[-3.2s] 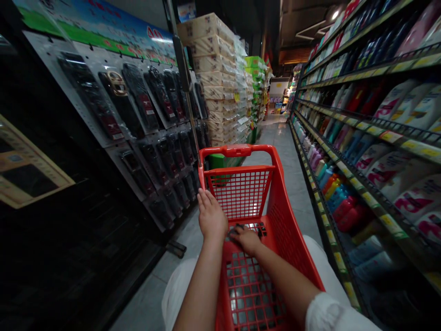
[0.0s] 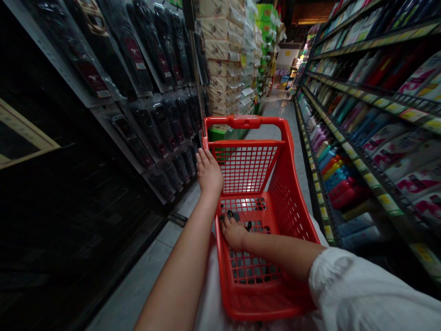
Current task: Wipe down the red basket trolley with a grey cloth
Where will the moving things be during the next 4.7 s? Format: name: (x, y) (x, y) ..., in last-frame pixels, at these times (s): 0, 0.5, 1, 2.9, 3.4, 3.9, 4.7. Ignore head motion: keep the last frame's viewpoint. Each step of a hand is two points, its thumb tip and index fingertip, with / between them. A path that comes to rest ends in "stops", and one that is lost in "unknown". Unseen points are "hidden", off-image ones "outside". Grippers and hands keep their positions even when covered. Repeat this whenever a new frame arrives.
grey cloth: (231, 219) (249, 212) (246, 248) hidden hidden (229, 238) (251, 225)
right hand: (232, 236)/(222, 219) (245, 227)/(240, 209) (252, 268)/(240, 253) unknown

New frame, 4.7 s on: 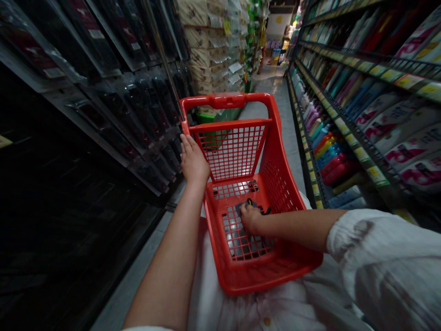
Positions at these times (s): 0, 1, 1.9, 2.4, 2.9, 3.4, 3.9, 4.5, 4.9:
grey cloth: (245, 209) (228, 203) (215, 202) (204, 201) (204, 207) (207, 207) (208, 216) (261, 261) (217, 219)
left hand: (196, 157)/(189, 136) (197, 158)/(189, 136) (196, 157)/(189, 135) (190, 154)/(183, 136) stops
right hand: (248, 227)/(243, 221) (232, 215)/(225, 210) unknown

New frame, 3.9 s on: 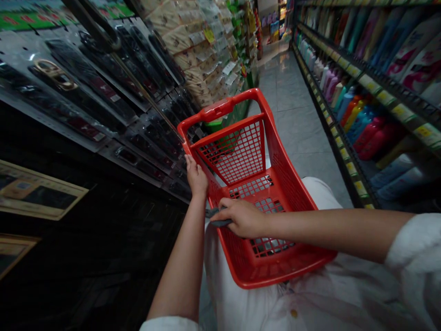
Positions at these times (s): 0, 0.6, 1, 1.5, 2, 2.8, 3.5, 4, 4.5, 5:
grey cloth: (218, 220) (274, 255) (234, 219) (244, 248) (253, 253) (279, 264) (300, 256) (267, 155) (282, 173) hidden
right hand: (228, 223)/(210, 222) (275, 259)/(261, 272) (232, 217)/(226, 213) (250, 256)/(231, 248) (250, 254)/(248, 253) (293, 269)/(285, 281) (327, 270)/(299, 261) (273, 163)/(275, 165) (290, 196)/(292, 199) unknown

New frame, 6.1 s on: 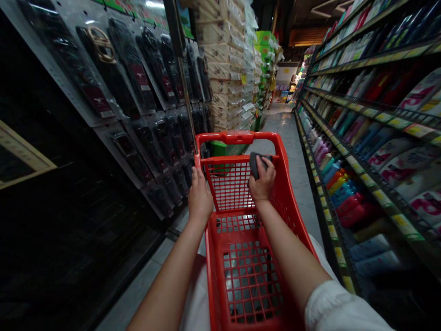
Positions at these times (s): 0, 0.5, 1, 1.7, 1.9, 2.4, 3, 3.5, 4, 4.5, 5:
red basket trolley: (249, 230) (246, 225) (248, 219) (248, 220) (248, 219) (250, 221) (248, 223) stops
grey cloth: (256, 165) (219, 162) (265, 171) (252, 172) (223, 172) (218, 183) (215, 175) (262, 185) (218, 183) (254, 189) (233, 194)
right hand: (255, 176)/(254, 159) (220, 178)/(210, 163) (261, 182)/(265, 166) (252, 173)/(258, 165) (224, 178)/(224, 166) (218, 194)/(209, 188) (214, 185)/(206, 178) (261, 189)/(265, 176) (217, 194)/(209, 188) (253, 192)/(254, 182) (234, 203)/(225, 198)

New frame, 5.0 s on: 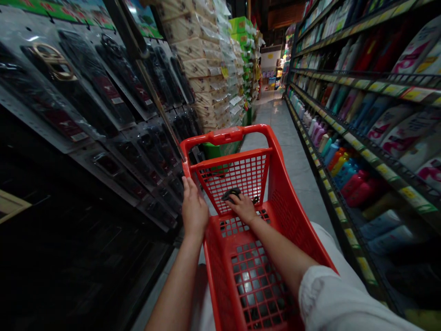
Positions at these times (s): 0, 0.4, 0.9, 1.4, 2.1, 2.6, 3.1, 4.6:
red basket trolley: (248, 228) (251, 229) (249, 230) (248, 230) (248, 233) (249, 233) (249, 232) (250, 237)
grey cloth: (232, 195) (249, 198) (233, 205) (248, 210) (243, 213) (229, 225) (220, 221) (238, 218)
right hand: (234, 205)/(225, 201) (250, 200)/(252, 188) (233, 215)/(228, 214) (251, 209)/(252, 203) (243, 218)/(240, 220) (230, 226)/(227, 227) (216, 226)/(215, 226) (239, 226)/(232, 222)

